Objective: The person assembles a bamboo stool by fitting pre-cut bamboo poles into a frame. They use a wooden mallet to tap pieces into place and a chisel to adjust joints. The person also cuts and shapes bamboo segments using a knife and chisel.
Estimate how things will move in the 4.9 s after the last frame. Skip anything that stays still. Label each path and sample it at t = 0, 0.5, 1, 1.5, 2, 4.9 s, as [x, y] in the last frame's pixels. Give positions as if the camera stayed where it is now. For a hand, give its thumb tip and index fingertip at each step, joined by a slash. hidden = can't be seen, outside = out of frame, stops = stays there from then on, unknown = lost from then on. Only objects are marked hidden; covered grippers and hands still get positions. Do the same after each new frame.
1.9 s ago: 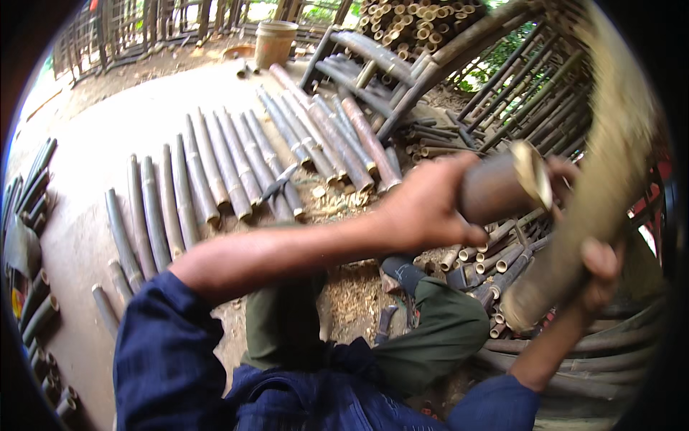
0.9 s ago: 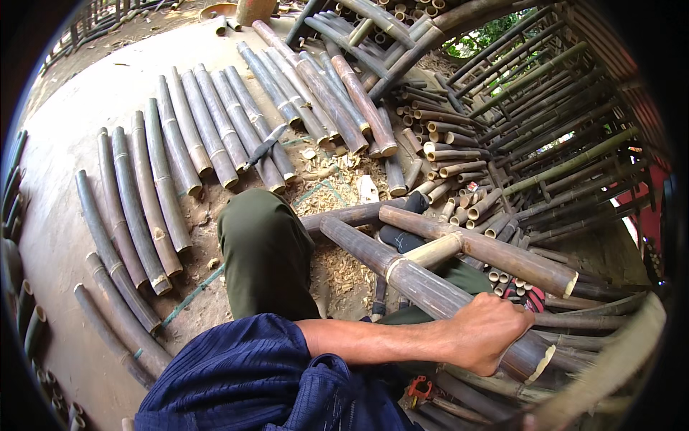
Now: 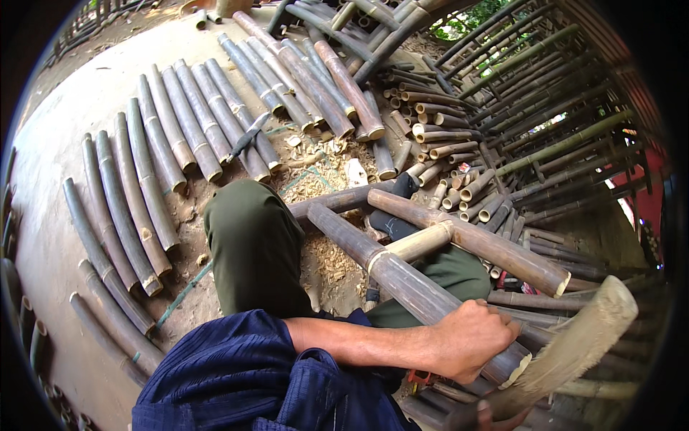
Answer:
bamboo frame with pale crossbar: [416, 245] [410, 246] [399, 255] [401, 257] [401, 260] [407, 229]
pale wooden club mallet: [560, 356] [526, 377] [537, 340] [539, 344] [534, 348] [480, 377]
left hand: [472, 361]/[495, 337] [454, 369]/[483, 348] [443, 380]/[472, 361] [447, 382]/[475, 364] [445, 383]/[472, 367] [452, 357]/[489, 326]
right hand: [496, 406]/[537, 392] [473, 404]/[499, 392] [502, 375]/[530, 371] [503, 380]/[527, 372] [496, 377]/[521, 372] [436, 390]/[464, 380]

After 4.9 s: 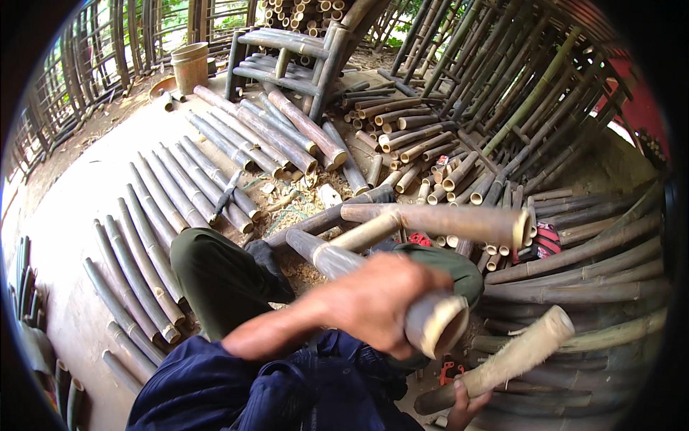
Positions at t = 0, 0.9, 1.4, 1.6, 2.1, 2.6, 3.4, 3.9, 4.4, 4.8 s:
bamboo frame with pale crossbar: [364, 234] [321, 148] [333, 144] [347, 132] stops
thick dark bamboo pole with holes: [487, 203] [466, 248] [483, 248] [475, 236] [410, 111] [357, 4] outside [356, 169] [358, 13] [340, 26]
left hand: [408, 340]/[445, 299] [238, 36]/[239, 34] [248, 60]/[244, 48] [279, 54]/[244, 21] [390, 175]/[347, 137] [369, 164]/[351, 123] [242, 27]/outside [265, 115]/[248, 134] outside [243, 5]/outside
right hand: [455, 388]/[488, 370] [424, 313]/[437, 311] [443, 298]/[458, 296] [457, 273]/[455, 269] [429, 139]/[396, 107] outside [523, 28]/[523, 20] [476, 185]/[470, 184] [482, 68]/[476, 64] [460, 43]/[458, 39]

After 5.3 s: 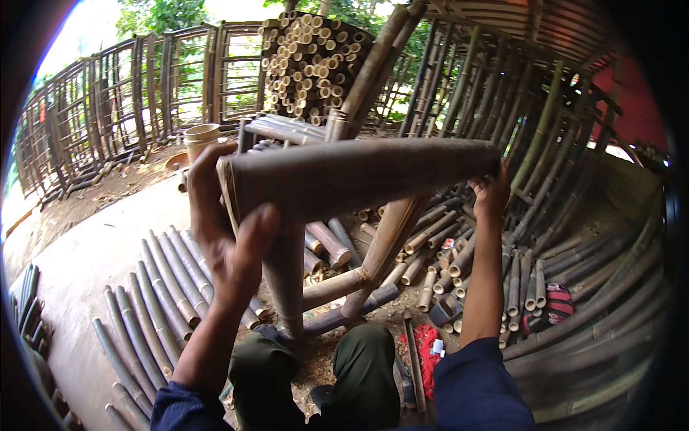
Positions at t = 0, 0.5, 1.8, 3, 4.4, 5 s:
bamboo frame with pale crossbar: [334, 288] [367, 341] [357, 348] [355, 336] [333, 296] [341, 328]
thick dark bamboo pole with holes: [366, 172] [465, 346] [483, 411] [425, 303] [372, 244] [417, 385]
left hand: [267, 207]/[227, 152] outside/[348, 430] outside/[385, 403] [342, 348]/[303, 293] [255, 246]/[239, 212] outside/[308, 409]
right hand: [501, 161]/[490, 157] [540, 244]/[540, 233] outside/[561, 391] [431, 179]/[424, 192] [457, 297]/[478, 282] outside

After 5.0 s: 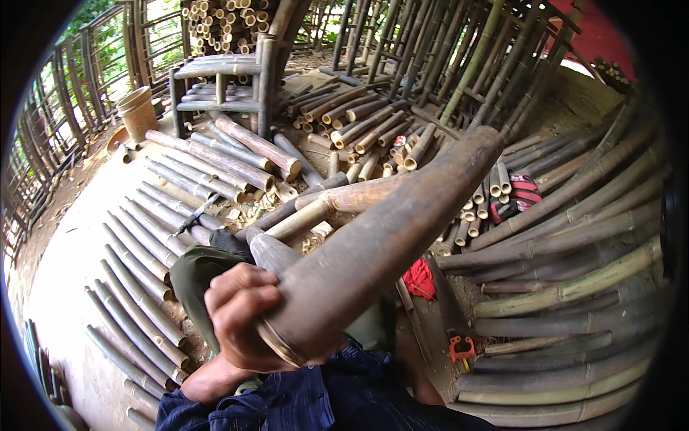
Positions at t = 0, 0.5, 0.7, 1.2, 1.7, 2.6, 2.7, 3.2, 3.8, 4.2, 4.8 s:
bamboo frame with pale crossbar: [298, 221] [282, 240] [272, 246] [265, 246] [270, 235] [283, 227] [283, 225] [287, 233] [288, 238] [296, 238] [285, 238]
pale wooden club mallet: hidden [556, 345] [467, 289] [476, 285] [510, 277] [516, 241] [567, 253] [540, 310] [489, 283] [508, 301] [451, 281]
thick dark bamboo pole with holes: [382, 242] [406, 282] [378, 299] [385, 285] [397, 273] [404, 275] [407, 273] [412, 284] [416, 281] [421, 291] [389, 296]
left hand: [347, 341]/[264, 292] [370, 367]/[323, 337] [367, 369]/[326, 339] [374, 378]/[315, 340] [369, 375]/[311, 342] [365, 372]/[324, 357] [357, 368]/[324, 360] [334, 322]/[326, 273] [340, 321]/[329, 280] [355, 322]/[337, 281] [344, 324]/[325, 280]
right hand: [398, 351]/[410, 338] [453, 385]/[505, 345] [418, 383]/[478, 331] [431, 374]/[479, 317] [472, 349]/[520, 303] [487, 315]/[527, 263] [502, 319]/[537, 267] [491, 386]/[517, 329] [434, 395]/[480, 334] [429, 389]/[469, 334] [407, 389]/[459, 325]

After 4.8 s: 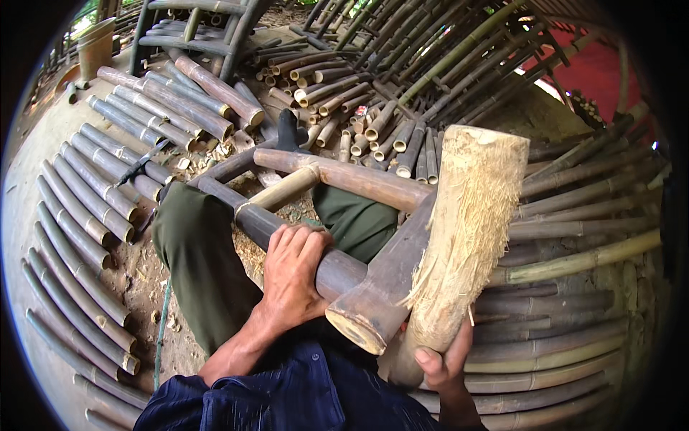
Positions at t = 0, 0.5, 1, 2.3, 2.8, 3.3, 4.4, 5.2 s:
bamboo frame with pale crossbar: [283, 190] [288, 189] [302, 182] [303, 171] [256, 94] [243, 82] [307, 80] [348, 93]
pale wooden club mallet: [458, 253] [498, 261] [521, 238] [462, 239] hidden hidden hidden hidden
thick dark bamboo pole with holes: [401, 264] [420, 250] [415, 244] [364, 185] outside outside outside outside
left hand: [345, 292]/[331, 242] [350, 294]/[332, 244] [342, 302]/[321, 249] [288, 221]/[264, 196] [212, 39]/[200, 25] [204, 34]/[192, 25] [299, 82]/[289, 69] [380, 75]/[360, 67]
right hand: [422, 357]/[457, 295] [453, 352]/[477, 294] [489, 289]/[508, 251] [437, 275]/[466, 258] [359, 305]/[362, 303] [282, 257]/[283, 254] [390, 212]/[383, 207] [307, 259]/[334, 240]

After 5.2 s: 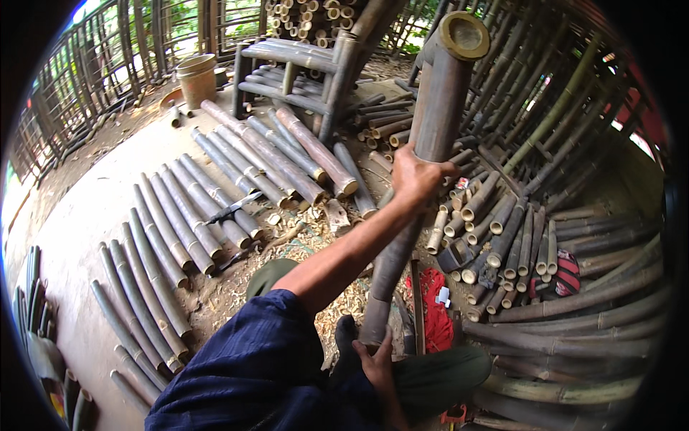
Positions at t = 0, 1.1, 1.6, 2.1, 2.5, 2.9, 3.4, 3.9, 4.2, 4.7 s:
bamboo frame with pale crossbar: [422, 183] [367, 94] [351, 92] [333, 73] [296, 69] [277, 78] [280, 77] [277, 78] [275, 80] [282, 79]
thick dark bamboo pole with holes: [452, 41] outside [328, 7] [282, 16] [240, 53] [227, 76] [231, 77] [230, 80] [233, 83] [243, 91]
left hand: [453, 167]/[434, 154] [404, 91]/[369, 64] [380, 100]/[351, 71] [331, 137]/[317, 126] [311, 146]/[299, 139] [310, 227]/[308, 221] [307, 242]/[299, 228] [310, 243]/[302, 227] stops
right hand: [357, 341]/[392, 327] [383, 235]/[395, 221] [407, 207]/[411, 192] [422, 143]/[431, 141] [397, 83]/[407, 84] [362, 54]/[372, 58] [371, 48]/[388, 39] [364, 52]/[370, 39] [350, 45]/[363, 35] [362, 143]/[374, 139]

